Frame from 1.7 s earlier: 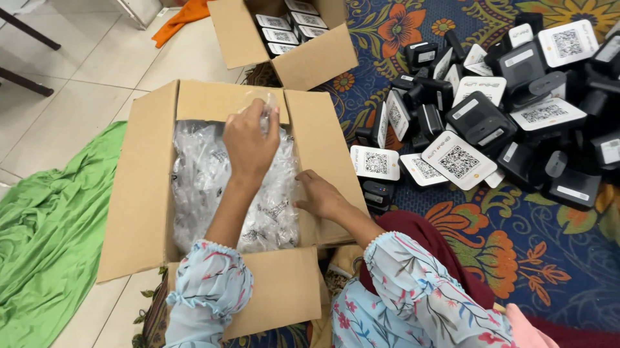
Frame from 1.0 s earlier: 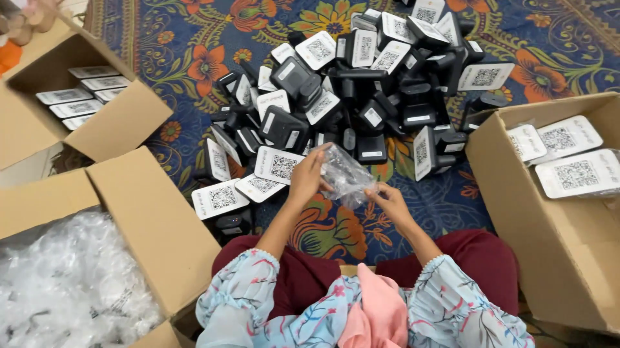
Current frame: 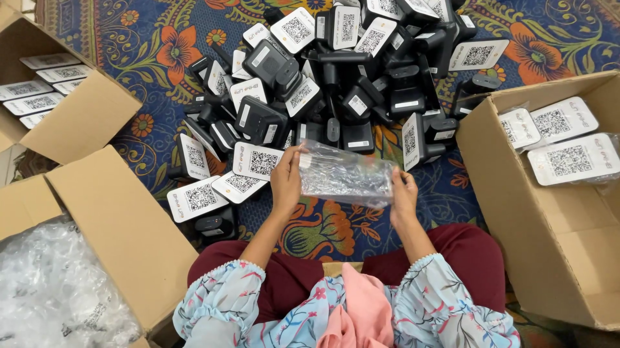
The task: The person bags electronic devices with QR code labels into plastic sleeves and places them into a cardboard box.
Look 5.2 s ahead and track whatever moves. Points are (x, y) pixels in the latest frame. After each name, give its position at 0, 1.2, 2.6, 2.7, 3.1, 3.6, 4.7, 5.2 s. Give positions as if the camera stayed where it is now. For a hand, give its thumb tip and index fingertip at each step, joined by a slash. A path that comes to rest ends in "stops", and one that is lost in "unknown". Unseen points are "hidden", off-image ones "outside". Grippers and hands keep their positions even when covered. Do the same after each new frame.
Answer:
clear plastic sleeve: (345, 175) (340, 204) (324, 186) (325, 188) (321, 187) (323, 196) (348, 201) (349, 200)
black device with white QR code face: (417, 141) (417, 141) (386, 168) (386, 176) (346, 193) (327, 200) (339, 217) (340, 215)
left hand: (297, 153)/(306, 151) (335, 208)/(345, 200) (307, 174)/(315, 150) (315, 179)/(323, 157) (308, 176)/(322, 155) (346, 213)/(364, 186) (310, 171)/(317, 161) (341, 183)/(343, 178)
right hand: (395, 168)/(392, 173) (367, 172)/(369, 152) (400, 191)/(396, 178) (403, 198)/(389, 181) (363, 202)/(360, 191) (353, 202)/(350, 194) (395, 183)/(395, 178) (359, 201)/(384, 179)

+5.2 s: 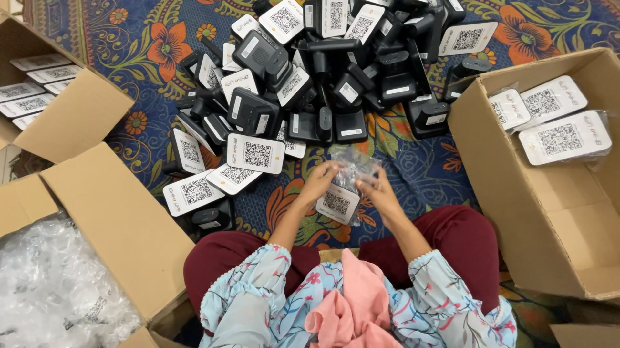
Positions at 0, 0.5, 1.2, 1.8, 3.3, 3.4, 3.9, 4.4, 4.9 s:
clear plastic sleeve: (346, 187) (350, 197) (350, 199) (412, 142) (514, 141) stops
black device with white QR code face: (338, 201) (347, 205) (348, 201) (414, 145) (513, 139) stops
left hand: (337, 170)/(339, 165) (347, 184)/(347, 182) (355, 195)/(350, 177) (391, 157)/(381, 143) (443, 122)/(440, 98) (387, 114)/(382, 87) (96, 181)/(92, 166) (77, 255)/(70, 246) (63, 202)/(57, 200)
right hand: (356, 186)/(380, 164) (350, 185)/(351, 162) (364, 172)/(358, 177) (415, 160)/(420, 133) (461, 118)/(479, 100) (413, 115)/(424, 95) (109, 208)/(116, 190) (135, 276)/(117, 279) (99, 251)/(103, 215)

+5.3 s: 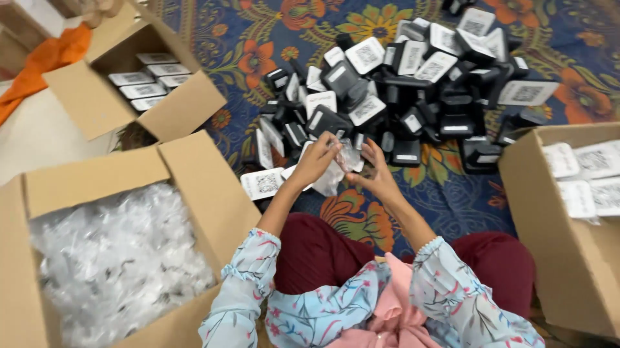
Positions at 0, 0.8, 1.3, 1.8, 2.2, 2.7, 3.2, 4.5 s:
clear plastic sleeve: (338, 166) (385, 223) (405, 193) (400, 198) (402, 194) (394, 196) (399, 196) (397, 191)
black device with white QR code face: (480, 155) (480, 155) (480, 155) (480, 155) (480, 155) (480, 155) (480, 155) (427, 186)
left hand: (340, 146)/(336, 146) (398, 167)/(395, 171) (382, 168)/(376, 168) (372, 161)/(369, 163) (368, 154)/(358, 147) (409, 210)/(410, 191) (396, 198)/(406, 189) (390, 190)/(396, 178)
right hand: (348, 173)/(366, 140) (409, 201)/(391, 208) (451, 187)/(440, 174) (426, 213)/(423, 182) (427, 220)/(447, 181) (397, 228)/(419, 180) (450, 180)/(457, 163) (430, 176)/(441, 163)

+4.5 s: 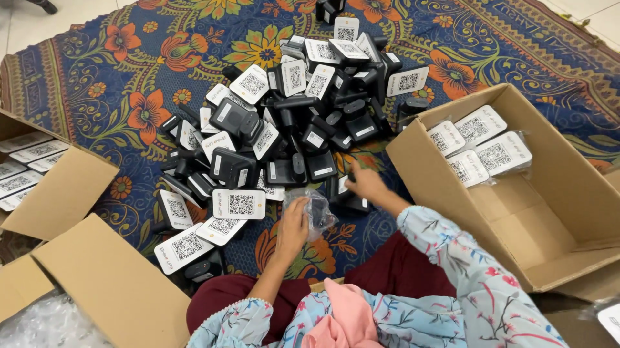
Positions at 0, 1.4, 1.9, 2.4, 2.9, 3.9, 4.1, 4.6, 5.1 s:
clear plastic sleeve: (312, 213) (305, 224) (295, 221) (289, 229) (300, 235) (298, 230) (305, 227) stops
black device with white QR code face: (349, 191) (349, 200) (327, 227) (300, 225) (303, 233) (300, 243) (306, 238) (304, 236) (302, 233)
left hand: (305, 214)/(308, 200) (292, 207)/(298, 192) (293, 216)/(303, 194) (321, 245)/(333, 212) (322, 229)/(324, 203) (279, 193)/(273, 188) (263, 200)/(260, 181) (302, 206)/(304, 198) (295, 193)/(289, 186)
right hand: (345, 183)/(351, 168) (375, 200)/(361, 194) (348, 218)/(343, 214) (330, 221)/(327, 219) (325, 221)/(326, 216) (336, 180)/(338, 170) (342, 197)/(353, 173) (318, 206)/(312, 205) (311, 198)/(311, 202)

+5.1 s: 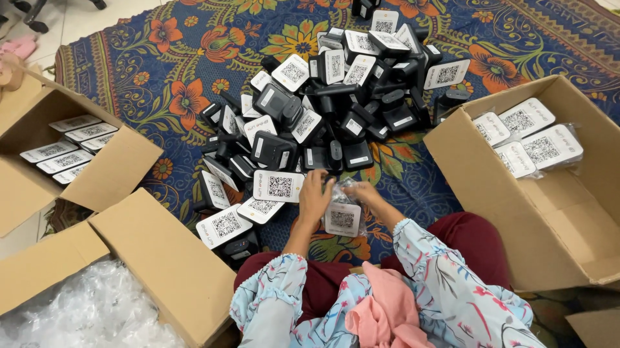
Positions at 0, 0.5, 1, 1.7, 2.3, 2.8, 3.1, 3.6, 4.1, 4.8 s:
clear plastic sleeve: (344, 210) (348, 207) (340, 171) (487, 139) (580, 181) (562, 184) (596, 174) (564, 193) stops
black device with white QR code face: (342, 217) (346, 208) (337, 171) (486, 139) (580, 181) (561, 183) (596, 173) (564, 192) stops
left hand: (332, 182)/(326, 175) (340, 196)/(330, 190) (313, 175)/(321, 173) (422, 151)/(427, 138) (519, 191)/(518, 179) (515, 203)/(513, 189) (534, 181)/(551, 166) (330, 138)/(331, 124) (127, 281)/(108, 266) (102, 302)/(100, 301)
right hand: (345, 190)/(344, 193) (370, 187)/(371, 193) (343, 193)/(357, 155) (456, 161)/(492, 141) (546, 200)/(583, 188) (525, 198)/(556, 203) (522, 186)/(567, 198) (342, 148)/(345, 137) (165, 311)/(150, 292) (156, 308)/(143, 288)

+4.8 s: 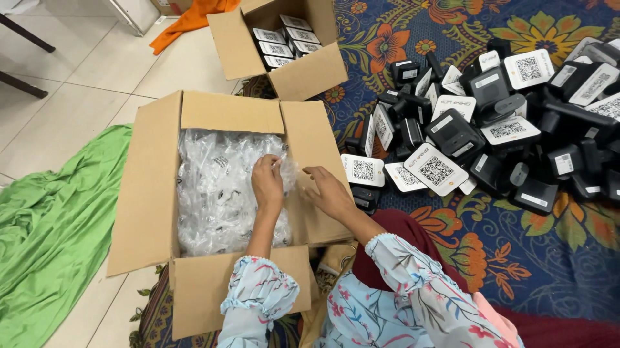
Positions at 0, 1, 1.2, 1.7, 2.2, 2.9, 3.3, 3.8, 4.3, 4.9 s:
clear plastic sleeve: (284, 172) (507, 167) (513, 181) (518, 170) (525, 190) (521, 187) (529, 210) (544, 252) (519, 267) (519, 253)
black device with white QR code face: (435, 169) (435, 169) (435, 169) (435, 169) (532, 256) (537, 252) (532, 239) (553, 248) (521, 274) (513, 263)
left hand: (277, 161)/(276, 160) (502, 210)/(522, 202) (501, 208)/(513, 198) (505, 180)/(515, 150) (512, 191)/(538, 177) (525, 212)/(545, 208) (524, 268)/(563, 263) (568, 297)/(614, 291) (523, 242)/(535, 234) (495, 224)/(507, 218)
right hand: (305, 191)/(304, 171) (500, 213)/(523, 204) (498, 230)/(519, 214) (451, 188)/(453, 184) (538, 282)/(527, 273) (534, 278)/(527, 267) (533, 273)/(534, 267) (555, 276)/(556, 275) (522, 259)/(526, 258) (571, 274)/(579, 269)

